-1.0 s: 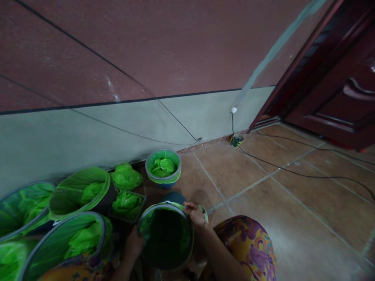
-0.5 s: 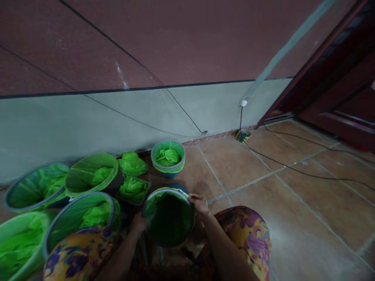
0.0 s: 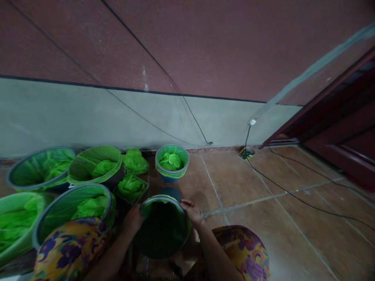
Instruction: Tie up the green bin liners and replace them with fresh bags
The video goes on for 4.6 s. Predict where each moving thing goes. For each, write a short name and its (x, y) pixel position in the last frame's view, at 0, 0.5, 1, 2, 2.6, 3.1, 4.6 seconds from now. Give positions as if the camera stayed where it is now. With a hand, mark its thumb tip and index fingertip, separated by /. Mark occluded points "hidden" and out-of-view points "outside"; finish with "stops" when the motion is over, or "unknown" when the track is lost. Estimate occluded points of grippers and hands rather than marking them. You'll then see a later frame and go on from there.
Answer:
blue bin with grey rim and green liner: (163, 223) (155, 225) (159, 226) (159, 227) (158, 225) (157, 226) (159, 232)
right hand: (181, 205)/(181, 203) (170, 210)/(169, 211) (174, 211)/(170, 213) (176, 209)/(173, 211) (177, 220)/(174, 223) (176, 219)/(175, 223) (175, 211)/(174, 214)

